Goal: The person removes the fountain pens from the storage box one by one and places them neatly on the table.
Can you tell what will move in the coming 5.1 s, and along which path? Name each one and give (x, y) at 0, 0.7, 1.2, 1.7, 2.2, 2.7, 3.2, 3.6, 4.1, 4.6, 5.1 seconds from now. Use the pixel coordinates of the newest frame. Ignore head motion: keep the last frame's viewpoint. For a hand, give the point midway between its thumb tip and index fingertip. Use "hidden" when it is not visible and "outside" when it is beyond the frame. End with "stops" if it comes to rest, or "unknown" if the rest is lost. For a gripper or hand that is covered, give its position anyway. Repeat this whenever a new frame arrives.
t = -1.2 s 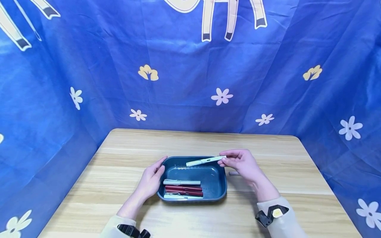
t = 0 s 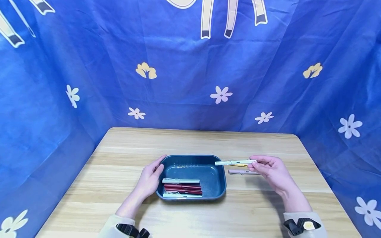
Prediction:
mint green fountain pen: (236, 162) (242, 170) (245, 174) (246, 176) (246, 176) (246, 177) (248, 182) stops
right hand: (241, 162) (248, 171) (251, 175) (252, 177) (251, 178) (251, 178) (251, 173) (245, 170) (230, 167) (205, 167) (186, 174)

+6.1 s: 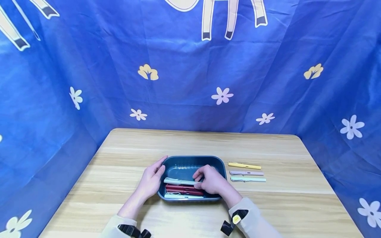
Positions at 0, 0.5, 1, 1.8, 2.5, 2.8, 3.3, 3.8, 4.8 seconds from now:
grey-blue fountain pen: (182, 182) (182, 179) (183, 177) (193, 168) (225, 164) (236, 168) (249, 173) (253, 178) (253, 184)
right hand: (184, 185) (183, 179) (184, 173) (196, 165) (232, 165) (242, 169) (254, 175) (260, 180) (258, 185)

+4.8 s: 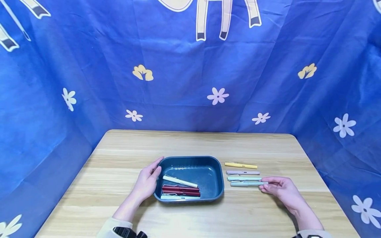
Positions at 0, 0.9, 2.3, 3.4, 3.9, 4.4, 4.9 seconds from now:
right hand: (254, 185) (250, 184) (228, 168) (183, 173) (179, 181) (180, 185) (182, 178)

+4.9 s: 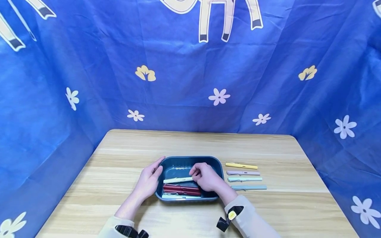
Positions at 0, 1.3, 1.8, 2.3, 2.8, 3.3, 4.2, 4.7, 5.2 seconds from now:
pale cream-green fountain pen: (180, 180) (181, 174) (184, 173) (188, 171) (196, 169) (205, 168) (223, 168) (233, 171) (243, 176)
right hand: (183, 178) (179, 171) (181, 170) (187, 168) (195, 166) (203, 166) (223, 166) (234, 170) (244, 177)

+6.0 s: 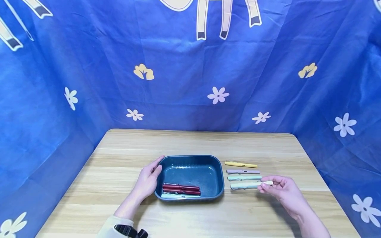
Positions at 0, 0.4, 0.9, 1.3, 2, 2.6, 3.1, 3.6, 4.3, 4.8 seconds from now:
pale cream-green fountain pen: (252, 184) (251, 188) (250, 190) (251, 190) (252, 192) (254, 200) stops
right hand: (252, 185) (252, 190) (251, 193) (250, 193) (251, 196) (251, 190) (244, 185) (234, 177) (217, 170) (204, 169)

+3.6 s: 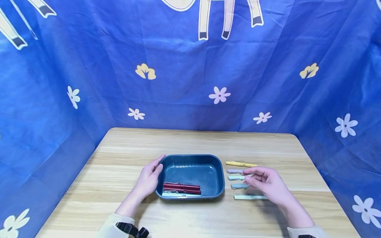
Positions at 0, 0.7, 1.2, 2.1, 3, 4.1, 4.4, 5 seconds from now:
dark red fountain pen: (182, 186) (182, 186) (182, 186) (182, 186) (182, 186) (181, 181) (180, 179) (180, 177)
right hand: (235, 176) (218, 169) (205, 168) (187, 173) (177, 183) (176, 181) (175, 180) (176, 175)

